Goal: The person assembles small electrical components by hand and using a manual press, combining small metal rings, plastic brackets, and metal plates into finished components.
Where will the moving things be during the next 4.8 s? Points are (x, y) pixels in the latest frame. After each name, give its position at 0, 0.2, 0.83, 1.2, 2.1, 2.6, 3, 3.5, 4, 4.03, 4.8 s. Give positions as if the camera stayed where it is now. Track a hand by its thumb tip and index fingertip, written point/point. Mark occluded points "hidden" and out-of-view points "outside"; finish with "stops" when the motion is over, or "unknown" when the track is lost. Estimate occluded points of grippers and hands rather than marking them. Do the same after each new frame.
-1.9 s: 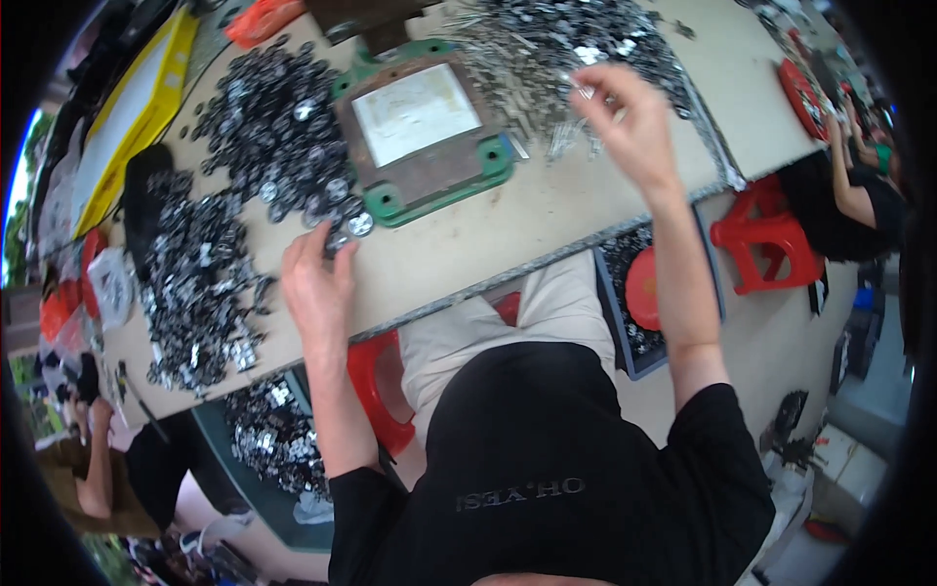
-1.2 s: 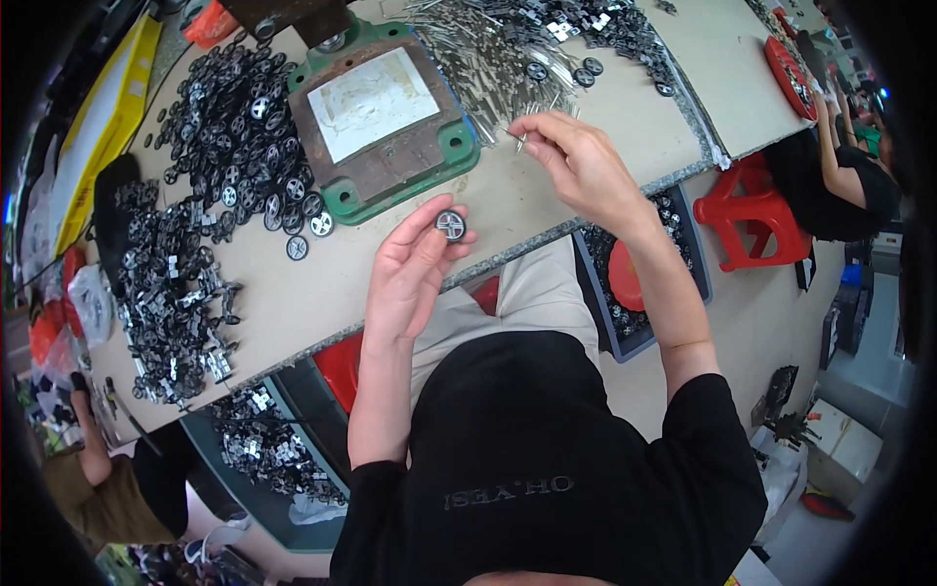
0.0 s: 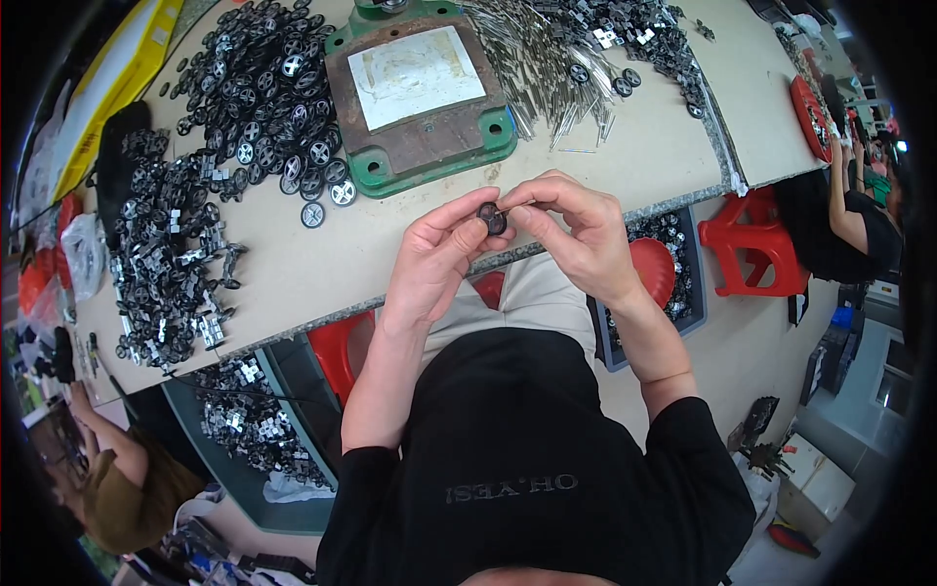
black spoked wheel: (492, 218) (493, 217) (497, 221) (501, 211) (484, 216) (480, 226) (484, 227) (490, 229) (498, 231) stops
thin metal axle pin: (503, 208) (505, 208) (515, 203) (520, 200) (506, 201) (506, 215) (511, 212) (516, 215) (522, 217) (522, 217) (526, 224)
gray plastic bracket: hidden hidden hidden hidden (561, 175) (554, 176) (546, 191) (548, 190) (548, 196) stops
left hand: (478, 223)/(491, 189) (477, 222)/(493, 188) (485, 225)/(497, 192) (484, 214)/(501, 184) (474, 221)/(482, 189) (478, 234)/(478, 199) (485, 236)/(483, 201) (490, 236)/(486, 200) (497, 235)/(498, 205) stops
right hand: (522, 212)/(512, 200) (522, 210)/(512, 198) (523, 217)/(518, 206) (588, 139)/(575, 126) (583, 187)/(575, 172) (569, 183)/(564, 153) (562, 199)/(554, 165) (563, 201)/(556, 164) (559, 211)/(558, 172) stops

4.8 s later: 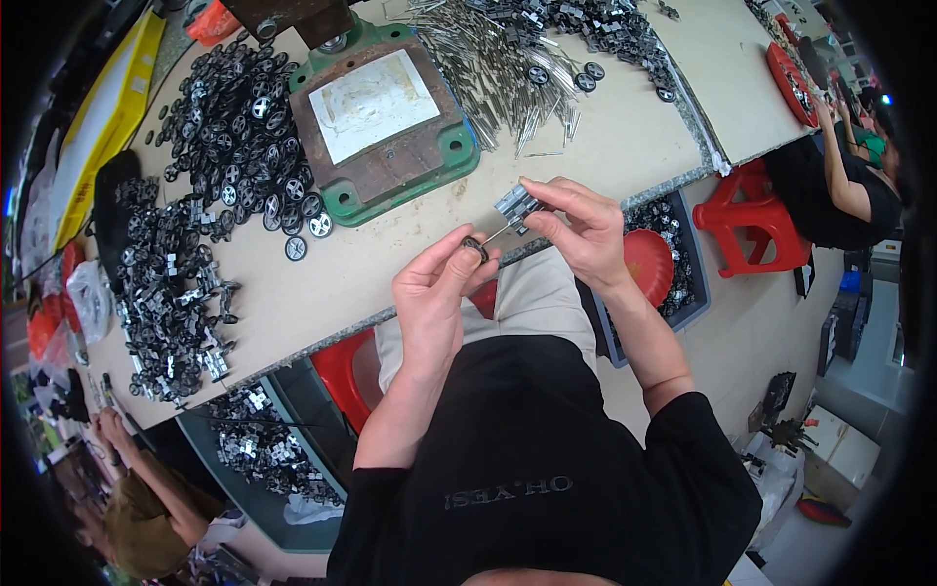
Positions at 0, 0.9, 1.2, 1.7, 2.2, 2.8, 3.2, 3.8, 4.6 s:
black spoked wheel: (474, 249) (484, 253) (479, 241) (473, 239) (469, 237) (473, 246) (477, 244) (474, 246) (354, 101)
gray plastic bracket: (518, 208) (501, 230) (493, 226) (492, 229) (488, 225) (491, 234) (495, 232) (493, 232) (343, 89)
black spoked wheel: (586, 82) (586, 82) (586, 82) (584, 80) (606, 104) (595, 144) (537, 205) (522, 215) (343, 71)
left hand: (469, 251)/(467, 223) (468, 251)/(473, 228) (474, 249)/(467, 219) (466, 244)/(475, 212) (466, 239)/(475, 207) (466, 248)/(475, 218) (475, 248)/(479, 214) (483, 254)/(476, 218) (344, 96)/(335, 82)
right hand: (528, 220)/(523, 181) (520, 227)/(511, 194) (510, 238)/(507, 195) (589, 85)/(577, 67) (605, 109)/(601, 92) (592, 159)/(586, 133) (546, 219)/(517, 188) (527, 225)/(510, 216) (493, 145)/(487, 121)

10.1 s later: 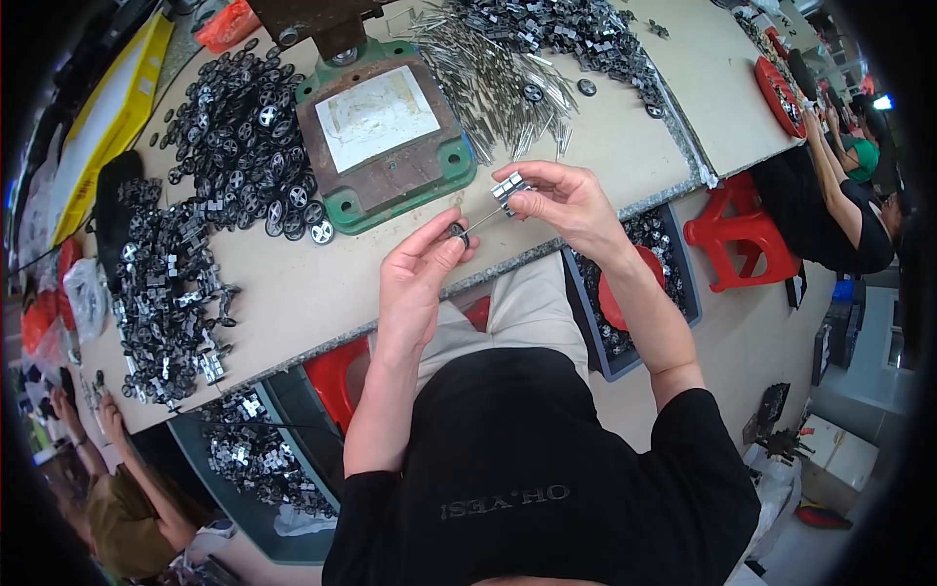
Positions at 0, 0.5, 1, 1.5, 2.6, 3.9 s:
black spoked wheel: (458, 234) (462, 235) (477, 229) (460, 231) (477, 220) (480, 228)
thin metal axle pin: (483, 218) (489, 221) (498, 216) (479, 218) hidden (516, 212)
gray plastic bracket: (511, 192) (514, 196) (528, 188) (514, 199) (492, 208) (500, 216)
black spoked wheel: (586, 86) (586, 86) (586, 86) (586, 86) (586, 86) (533, 199)
left hand: (457, 242)/(456, 210) (463, 242)/(459, 212) (478, 234)/(473, 207) (458, 232)/(453, 202) (476, 227)/(473, 189) (479, 227)/(493, 203)
right hand: (512, 199)/(497, 177) (516, 200)/(500, 179) (528, 199)/(520, 170) (500, 210)/(495, 178) (504, 218)/(496, 188) (540, 212)/(518, 183)

